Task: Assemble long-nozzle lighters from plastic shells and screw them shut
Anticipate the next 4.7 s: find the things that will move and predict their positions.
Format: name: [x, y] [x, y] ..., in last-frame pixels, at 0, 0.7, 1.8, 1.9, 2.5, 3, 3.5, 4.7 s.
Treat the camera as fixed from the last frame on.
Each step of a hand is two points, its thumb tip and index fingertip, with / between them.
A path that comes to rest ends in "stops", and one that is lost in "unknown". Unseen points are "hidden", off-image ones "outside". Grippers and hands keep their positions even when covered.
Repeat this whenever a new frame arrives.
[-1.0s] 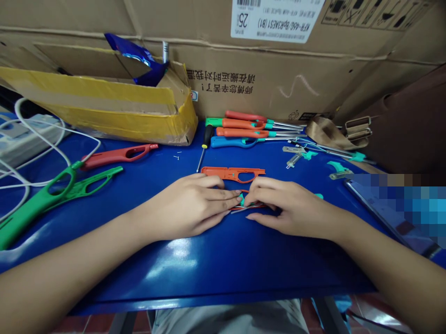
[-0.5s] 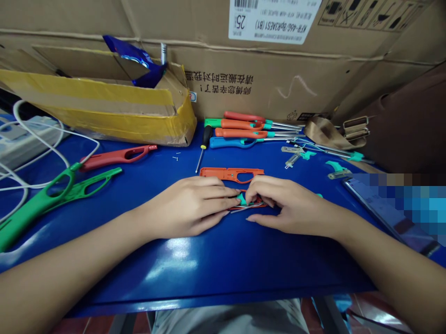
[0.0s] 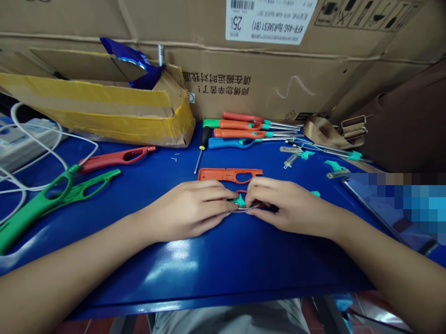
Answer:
right hand: [251, 211]/[251, 211] [254, 204]/[267, 210] [253, 205]/[265, 210] [255, 203]/[265, 209] [254, 205]/[256, 209] [250, 205]/[249, 208] [250, 205]/[250, 208] [290, 163]/[287, 161]

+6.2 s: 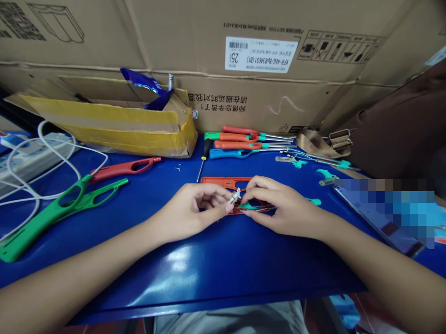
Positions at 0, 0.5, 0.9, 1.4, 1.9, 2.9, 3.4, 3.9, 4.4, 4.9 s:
right hand: [248, 211]/[241, 208] [247, 205]/[247, 207] [247, 205]/[247, 208] [247, 207]/[246, 210] [246, 208]/[246, 211] [246, 211]/[248, 215] [247, 211]/[248, 215] [247, 205]/[246, 209] [245, 206]/[245, 211] [246, 204]/[246, 207]

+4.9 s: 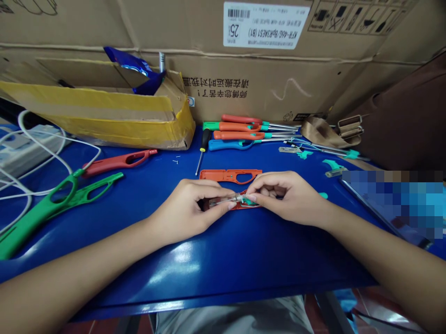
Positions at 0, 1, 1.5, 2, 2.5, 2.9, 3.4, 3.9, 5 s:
open orange lighter body with teal trigger and metal nozzle: [245, 202] [248, 202] [248, 201] [246, 200] [245, 203] [245, 203] [246, 201] [244, 199] [237, 193]
left hand: [235, 204]/[243, 200] [234, 206]/[245, 198] [235, 204]/[244, 197] [232, 204]/[241, 199] [227, 209]/[228, 204] [225, 209]/[230, 208] [224, 207]/[229, 204] [217, 204]/[225, 201] [223, 199]/[226, 197]
right hand: [248, 197]/[248, 201] [247, 194]/[246, 200] [247, 196]/[245, 198] [251, 197]/[246, 195] [253, 209]/[238, 201] [255, 209]/[238, 199] [253, 208]/[239, 198] [254, 204]/[240, 195] [250, 210]/[229, 196]

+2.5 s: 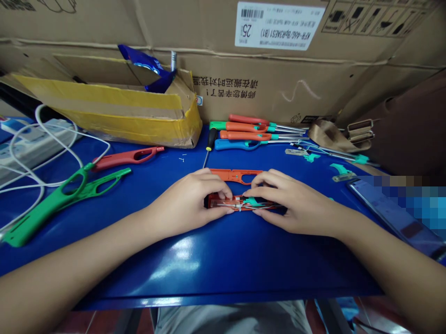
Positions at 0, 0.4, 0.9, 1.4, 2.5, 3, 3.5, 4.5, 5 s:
open orange lighter body with teal trigger and metal nozzle: [249, 204] [249, 204] [250, 202] [249, 199] [242, 194] [243, 192] [243, 192] [243, 197] [243, 200]
left hand: [231, 209]/[232, 204] [230, 208]/[235, 208] [229, 207]/[233, 204] [222, 203]/[230, 201] [228, 198]/[230, 197] [228, 201]/[232, 196] [235, 199]/[241, 198] [236, 207]/[243, 204] [237, 206]/[239, 207]
right hand: [258, 211]/[243, 201] [260, 210]/[243, 199] [258, 209]/[244, 199] [259, 205]/[245, 196] [255, 211]/[233, 196] [262, 193]/[253, 189] [256, 197]/[253, 198] [257, 202]/[252, 205] [256, 206]/[251, 208]

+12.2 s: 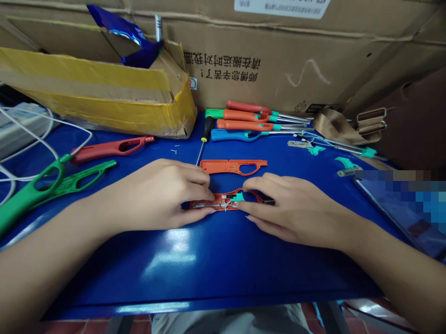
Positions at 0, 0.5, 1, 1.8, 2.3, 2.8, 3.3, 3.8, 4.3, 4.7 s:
small clear gas tank: [211, 205] [212, 204] [210, 204] [213, 203] [220, 200] [224, 201] stops
left hand: [214, 209]/[220, 206] [211, 207]/[218, 207] [215, 209]/[220, 203] [218, 210]/[227, 202] [231, 212]/[241, 208] [231, 213]/[241, 209] [235, 214]/[239, 211] [234, 211]/[238, 209] stops
right hand: [253, 214]/[239, 207] [255, 222]/[240, 211] [246, 225]/[228, 201] [261, 202]/[261, 205] [262, 205]/[262, 209] [262, 216]/[261, 219] [262, 217]/[257, 224] [265, 227]/[252, 218] [262, 224]/[244, 218] [259, 225]/[243, 215]

